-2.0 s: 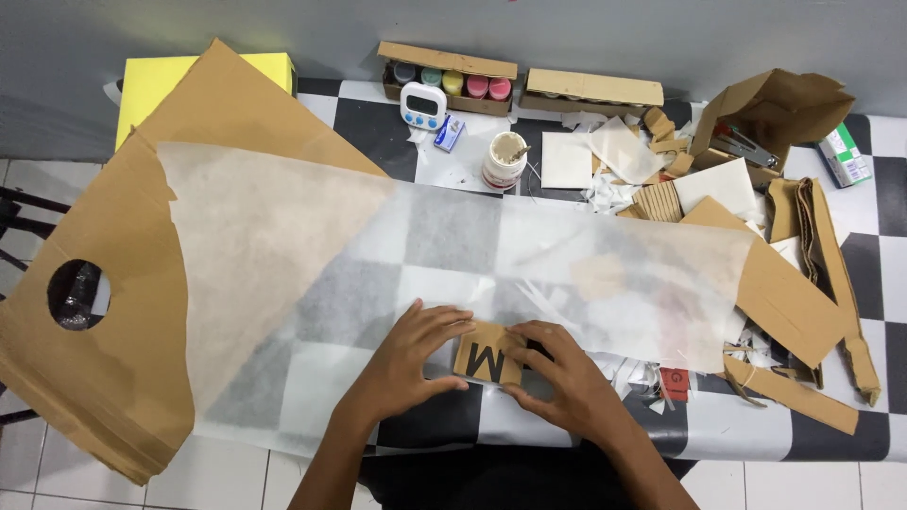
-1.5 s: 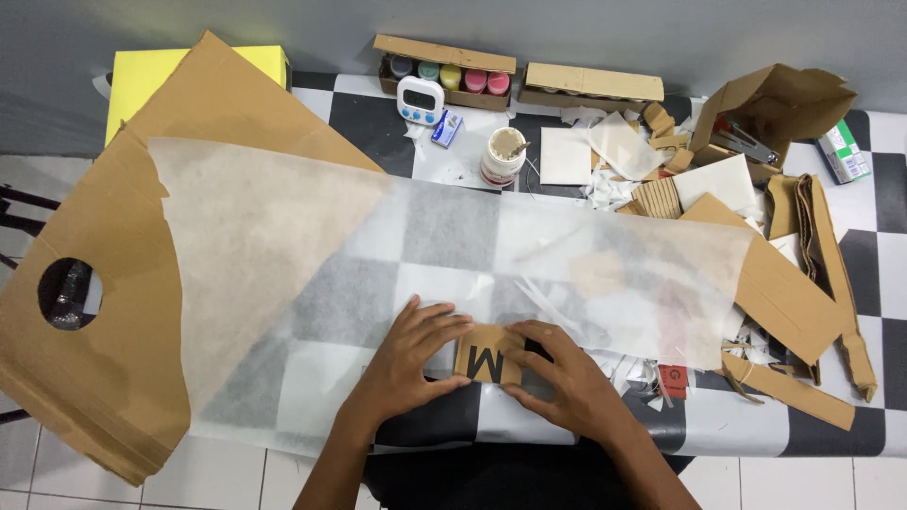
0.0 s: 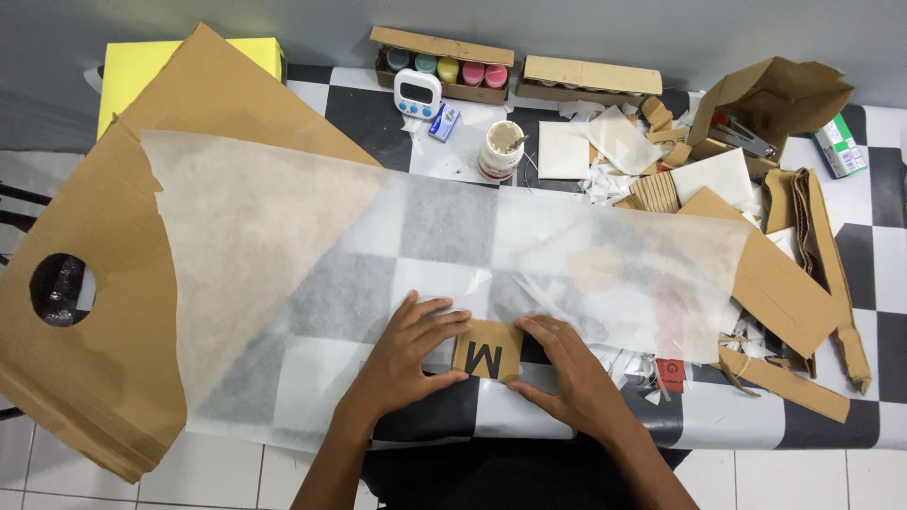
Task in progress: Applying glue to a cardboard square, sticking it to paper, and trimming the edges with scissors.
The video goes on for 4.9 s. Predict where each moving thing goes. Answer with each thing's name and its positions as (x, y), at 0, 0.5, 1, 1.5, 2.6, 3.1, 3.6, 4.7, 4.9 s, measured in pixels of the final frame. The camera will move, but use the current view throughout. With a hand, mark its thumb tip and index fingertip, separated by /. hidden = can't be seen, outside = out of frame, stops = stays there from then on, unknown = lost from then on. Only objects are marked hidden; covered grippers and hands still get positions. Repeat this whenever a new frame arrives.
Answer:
left hand: (468, 378)/(472, 326) (469, 376)/(471, 327) (468, 376)/(472, 334) (465, 373)/(471, 337) (463, 357)/(474, 332) (473, 363)/(478, 329) (471, 368)/(471, 334) (490, 335)/(484, 314) (489, 334)/(482, 317)
right hand: (509, 385)/(519, 320) (508, 383)/(515, 323) (507, 380)/(504, 342) (506, 381)/(502, 345) (531, 378)/(529, 347) (539, 369)/(536, 340) (510, 347)/(500, 338) (514, 326)/(520, 339) (534, 325)/(525, 329)

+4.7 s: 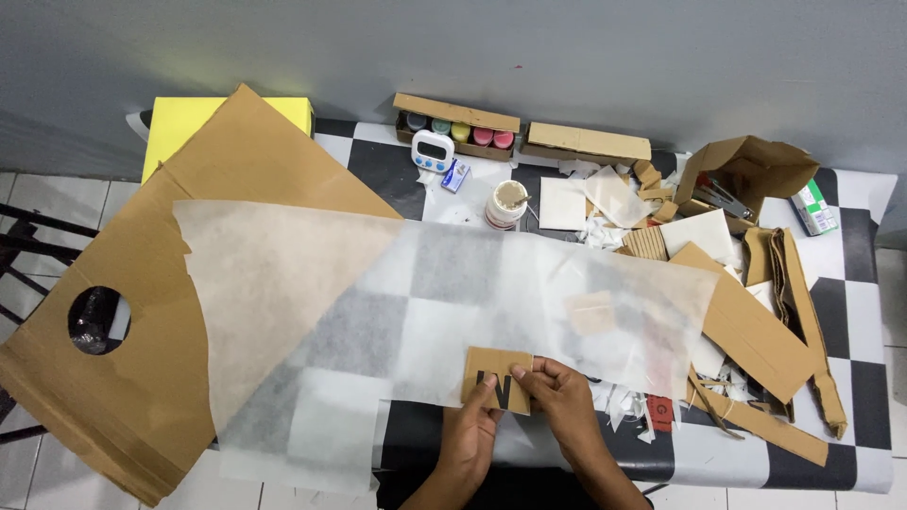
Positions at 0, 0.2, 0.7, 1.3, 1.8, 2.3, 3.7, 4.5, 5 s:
black-handled scissors: hidden hidden (569, 376) (629, 407) (606, 384) (578, 373) (573, 375) (564, 374) (559, 374)
left hand: (493, 377)/(487, 356) (492, 375)/(485, 358) (491, 371)/(488, 352) (501, 376)/(502, 358) (502, 378)/(506, 361) (506, 381)/(504, 366) (506, 385)/(502, 370) (508, 388)/(507, 372) (511, 389)/(514, 379)
right hand: (515, 369)/(521, 381) (533, 369)/(525, 372) (570, 382)/(576, 361) (649, 453)/(625, 412) (627, 402)/(599, 392) (602, 394)/(575, 382) (590, 394)/(569, 384) (581, 391)/(559, 378) (572, 391)/(555, 378)

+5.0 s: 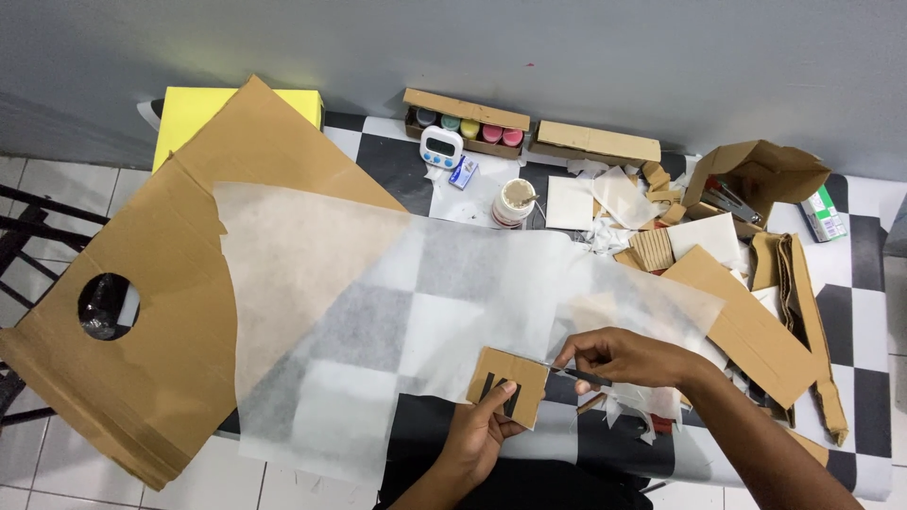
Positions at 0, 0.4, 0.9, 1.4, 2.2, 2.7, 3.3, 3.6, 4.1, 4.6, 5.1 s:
cardboard square with a black M: (507, 388) (510, 389) (509, 386) (511, 377) (529, 374) (549, 362) (567, 362) (579, 361) (586, 368) stops
large translucent white paper sheet: (437, 317) (439, 318) (438, 316) (436, 315) (447, 321) (455, 324) (465, 328) (472, 329) (478, 331) stops
black-handled scissors: (561, 371) (557, 370) (559, 367) (576, 375) (582, 360) (598, 352) (583, 472) (555, 453) (549, 429) (551, 427) (554, 424)
left hand: (513, 385)/(516, 375) (514, 387)/(517, 373) (513, 385)/(516, 371) (504, 374)/(511, 358) (518, 374)/(537, 361) (487, 365)/(505, 356) (503, 366)/(514, 356) (512, 364)/(535, 360) (518, 370)/(545, 371) (519, 370)/(540, 379) (523, 370)/(545, 365)
right hand: (574, 389)/(557, 375) (569, 390)/(548, 376) (571, 386)/(558, 374) (579, 408)/(562, 384) (540, 386)/(559, 385) (564, 366)/(576, 353) outside/(572, 479) (536, 491)/(544, 470) (525, 468)/(534, 451) (526, 463)/(534, 446) (526, 462)/(541, 450)

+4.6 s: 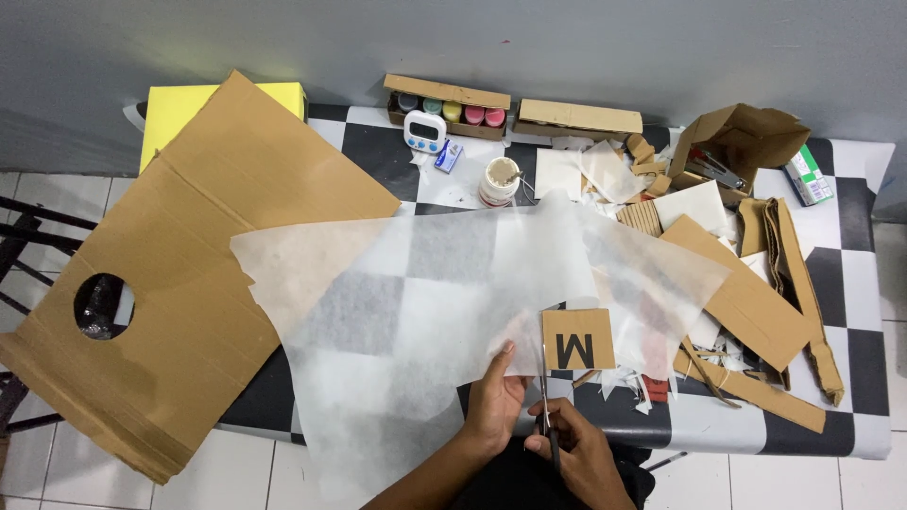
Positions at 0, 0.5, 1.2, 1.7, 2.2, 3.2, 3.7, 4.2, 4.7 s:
cardboard square with a black M: (577, 339) (580, 336) (582, 338) (584, 340) (587, 341) (571, 337) (554, 339) (550, 340) (570, 338)
large translucent white paper sheet: (471, 312) (470, 310) (472, 308) (473, 305) (472, 303) (468, 295) (457, 285) (460, 294) (460, 294)
black-handled scissors: (546, 401) (549, 398) (551, 391) (552, 387) (553, 382) (541, 388) (561, 400) (597, 357) (646, 337)
left hand: (510, 345)/(532, 353) (514, 345)/(536, 340) (515, 346)/(541, 354) (516, 347)/(553, 384) (520, 351)/(543, 367) (507, 338)/(544, 323) (482, 332)/(514, 301) (536, 347)/(540, 309) (555, 346)/(552, 315)
right hand: (522, 437)/(530, 421) (522, 436)/(537, 425) (524, 434)/(540, 418) (525, 425)/(538, 410) (527, 415)/(537, 402) (516, 425)/(528, 408) (536, 450)/(535, 413) (564, 371)/(586, 344) (595, 356)/(609, 339)

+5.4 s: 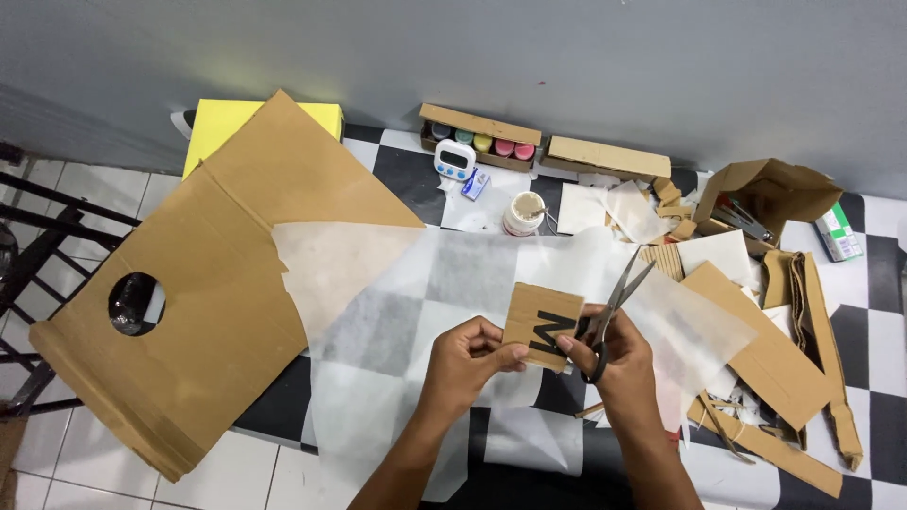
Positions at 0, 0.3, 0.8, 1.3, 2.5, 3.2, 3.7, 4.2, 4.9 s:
cardboard square with a black M: (543, 326) (512, 313) (491, 287) (499, 295) (506, 300) (507, 304) (509, 305) stops
black-handled scissors: (609, 312) (588, 306) (546, 359) (548, 357) stops
left hand: (526, 349)/(506, 350) (522, 339)/(518, 317) (505, 312)/(500, 295) (511, 319)/(507, 307) (517, 324)/(514, 309) (517, 327)/(515, 310) (520, 328)/(516, 317) (519, 329)/(517, 314) (534, 303)/(526, 290)
right hand: (561, 340)/(577, 319) (548, 341)/(554, 314) (521, 409)/(526, 373) (528, 409)/(528, 372) (525, 409)/(526, 376) (518, 400)/(524, 377) (516, 396)/(525, 377) stops

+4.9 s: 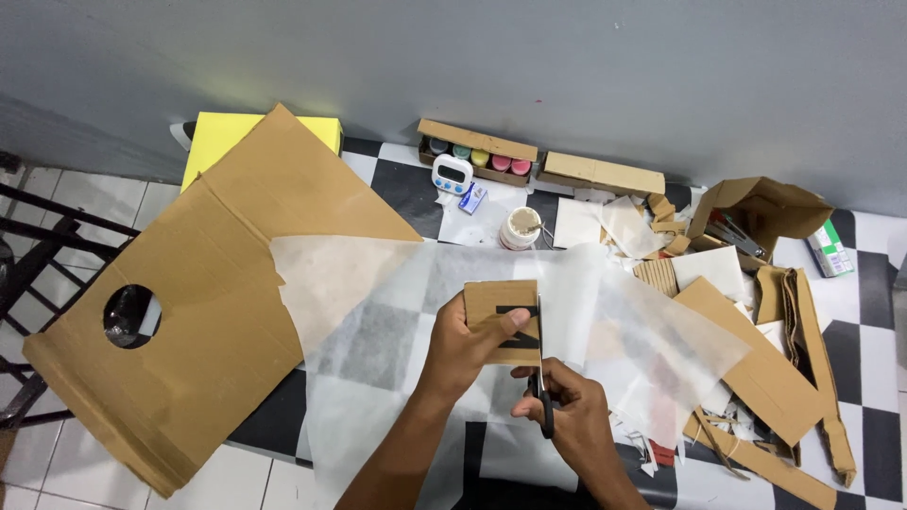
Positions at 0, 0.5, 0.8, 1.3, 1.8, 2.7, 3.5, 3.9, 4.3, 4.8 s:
cardboard square with a black M: (502, 322) (501, 335) (500, 338) (500, 342) (502, 346) (493, 340) (502, 354) (513, 342) (471, 310) (467, 306)
black-handled scissors: (541, 361) (539, 367) (538, 366) (538, 363) (540, 361) (538, 362) (592, 347) (605, 333) (545, 359) (519, 368)
left hand: (524, 314)/(517, 301) (523, 325)/(516, 314) (522, 329)/(513, 319) (522, 334)/(511, 324) (523, 338)/(514, 331) (511, 331)/(503, 323) (512, 345)/(519, 349) (465, 370)/(497, 334) (484, 318)/(478, 305) (483, 313)/(475, 295)
right hand: (505, 403)/(514, 382) (509, 410)/(513, 386) (500, 401)/(533, 406) (499, 396)/(543, 408) (501, 393)/(543, 408) (499, 396)/(518, 396) (534, 367)/(545, 350) (546, 352)/(561, 338) (509, 403)/(517, 366) (483, 414)/(496, 377)

